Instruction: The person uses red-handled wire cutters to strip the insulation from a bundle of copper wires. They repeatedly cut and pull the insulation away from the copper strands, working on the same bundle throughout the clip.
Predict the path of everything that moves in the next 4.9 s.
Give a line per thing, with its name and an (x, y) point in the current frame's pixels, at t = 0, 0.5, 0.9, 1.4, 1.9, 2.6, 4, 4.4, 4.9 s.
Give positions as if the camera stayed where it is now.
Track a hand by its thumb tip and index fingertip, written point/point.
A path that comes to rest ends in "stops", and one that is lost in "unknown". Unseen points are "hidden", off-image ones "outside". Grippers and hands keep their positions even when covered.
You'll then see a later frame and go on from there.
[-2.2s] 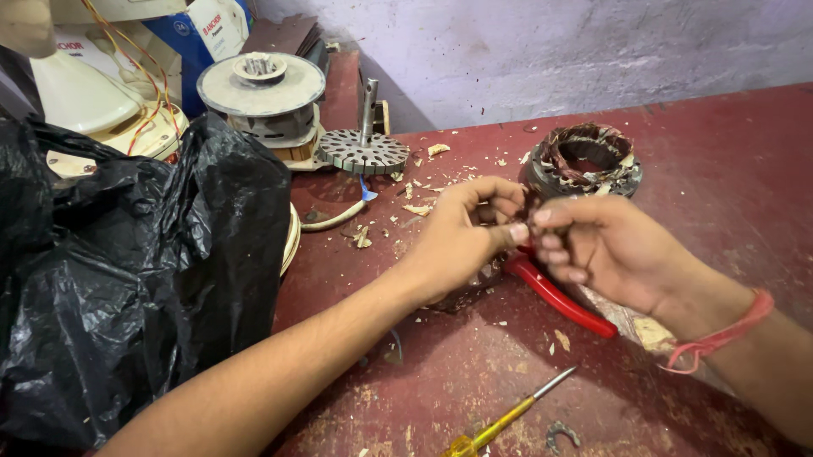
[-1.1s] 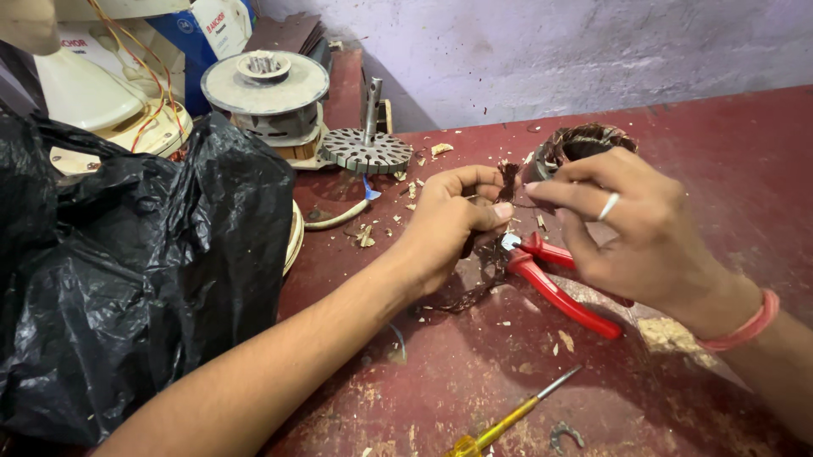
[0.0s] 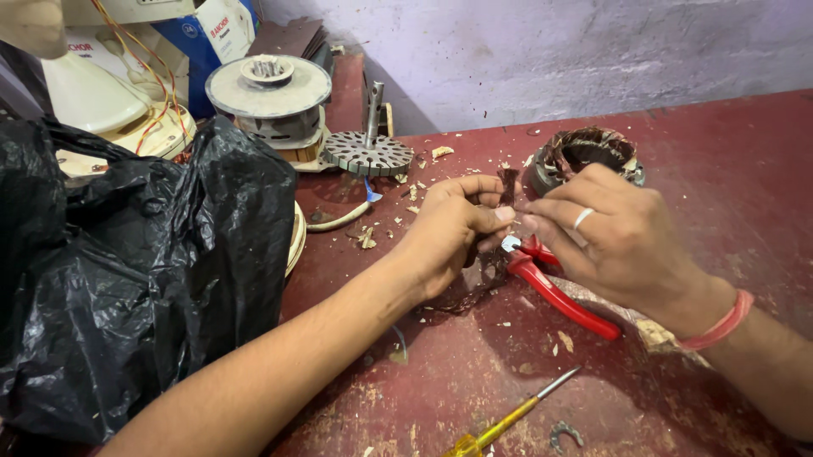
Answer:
right hand: (530, 229)/(532, 210) (562, 215)/(541, 194) (535, 230)/(535, 226) (527, 226)/(535, 198) (543, 211)/(536, 230) (538, 227)/(533, 234) (536, 212)/(535, 200) (522, 231)/(517, 195) (524, 219)/(524, 199)

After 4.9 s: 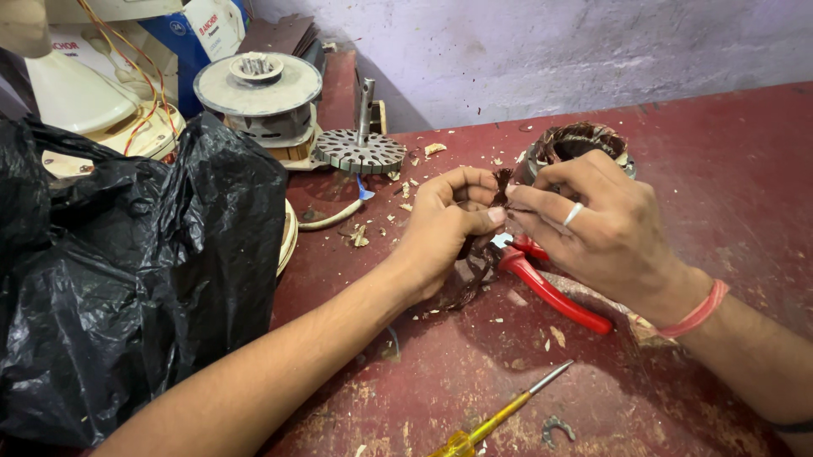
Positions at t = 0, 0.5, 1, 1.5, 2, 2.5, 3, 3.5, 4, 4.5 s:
bundle of dark copper wire: (484, 231) (485, 232) (498, 232) (483, 230) (487, 234) (470, 232) (469, 229) (469, 234) (468, 239) (465, 240)
left hand: (499, 215)/(498, 188) (500, 217)/(502, 191) (510, 225)/(512, 198) (499, 213)/(501, 188) (500, 214)/(503, 190) (489, 198)/(487, 177) (477, 188)/(470, 168) (476, 204)/(473, 175) (473, 206)/(475, 184) (465, 208)/(461, 177)
right hand: (515, 215)/(513, 195) (540, 232)/(520, 209) (528, 207)/(527, 226) (532, 226)/(521, 194) (519, 228)/(510, 220) (503, 197)/(500, 206) (484, 205)/(488, 183) (503, 223)/(496, 205) (492, 218)/(487, 231) (487, 219)/(479, 225)

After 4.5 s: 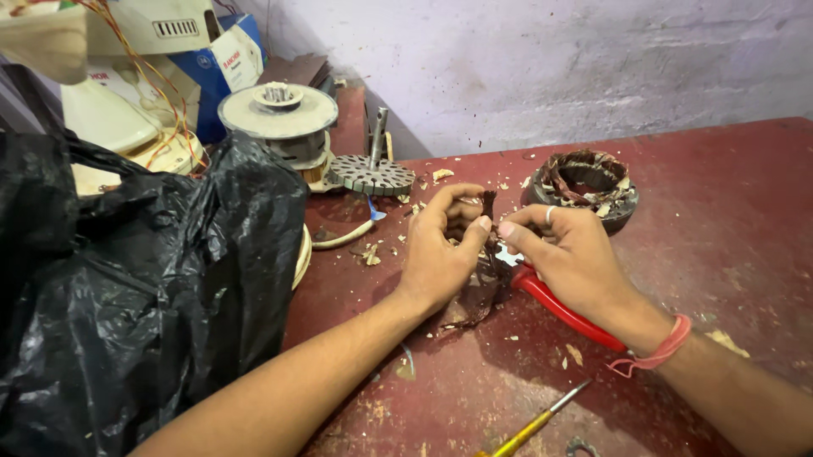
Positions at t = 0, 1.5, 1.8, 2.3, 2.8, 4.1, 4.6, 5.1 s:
left hand: (484, 219)/(480, 190) (486, 211)/(485, 192) (487, 212)/(488, 195) (497, 225)/(499, 204) (497, 219)/(489, 209) stops
right hand: (506, 230)/(498, 237) (508, 218)/(506, 181) (512, 213)/(509, 182) (514, 213)/(513, 210) (525, 210)/(521, 211) (517, 217)/(510, 197) stops

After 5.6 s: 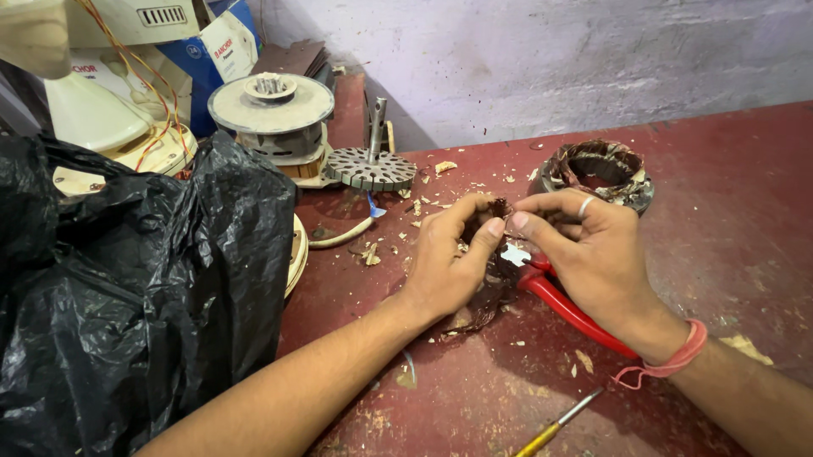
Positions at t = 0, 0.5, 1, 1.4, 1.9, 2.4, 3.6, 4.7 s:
left hand: (499, 224)/(499, 210) (498, 231)/(491, 224) (506, 229)/(498, 222) (509, 232)/(499, 222) (507, 236)/(498, 224) (505, 232)/(497, 220) (501, 232)/(491, 229) (506, 241)/(500, 232)
right hand: (524, 221)/(520, 211) (524, 227)/(519, 214) (516, 227)/(513, 221) (518, 228)/(516, 222) (522, 226)/(517, 222) (521, 223)/(512, 217) (517, 228)/(510, 222) (520, 228)/(515, 231)

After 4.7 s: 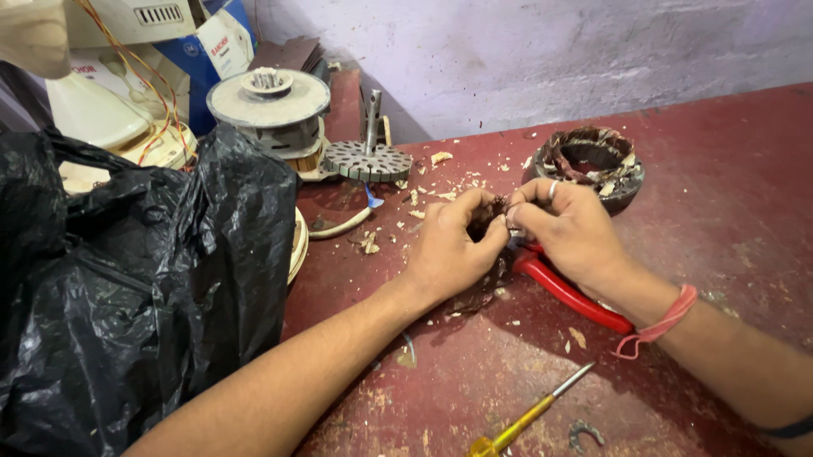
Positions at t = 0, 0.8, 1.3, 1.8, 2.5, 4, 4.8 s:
left hand: (500, 221)/(494, 214) (502, 212)/(497, 199) (502, 206)/(498, 199) (501, 218)/(490, 213) (491, 198)/(486, 202) (492, 203)/(494, 199) (484, 208)/(495, 198)
right hand: (513, 209)/(509, 212) (515, 207)/(510, 196) (515, 207)/(507, 200) (512, 210)/(506, 211) (509, 208)/(502, 203) (542, 206)/(525, 183) (535, 217)/(503, 203)

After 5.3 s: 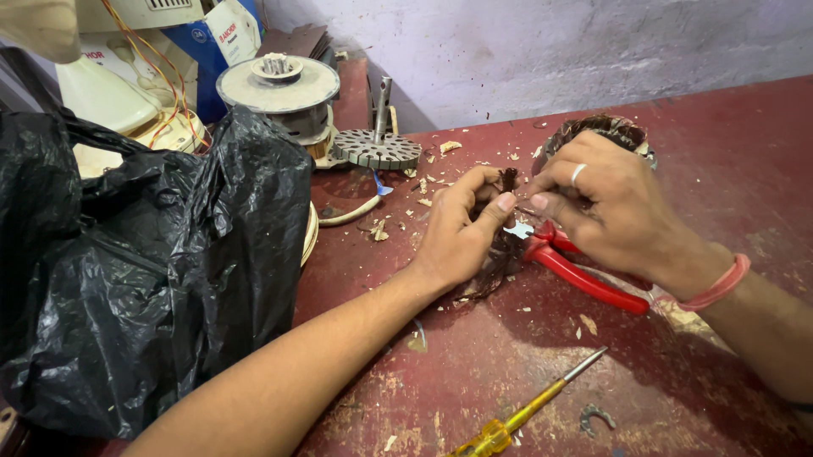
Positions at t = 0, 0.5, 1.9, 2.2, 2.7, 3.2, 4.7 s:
bundle of dark copper wire: (503, 228) (506, 227) (516, 227) (497, 214) (480, 218) (496, 218) (499, 212)
left hand: (509, 196)/(508, 185) (511, 199)/(513, 169) (524, 207)/(523, 187) (506, 187)/(504, 167) (491, 175)/(485, 158) (506, 188)/(498, 165) (502, 197)/(509, 157)
right hand: (534, 200)/(537, 193) (526, 201)/(518, 195) (545, 194)/(536, 191) (550, 174)/(545, 176) (512, 211)/(510, 167) (516, 205)/(511, 214) (541, 178)/(527, 187)

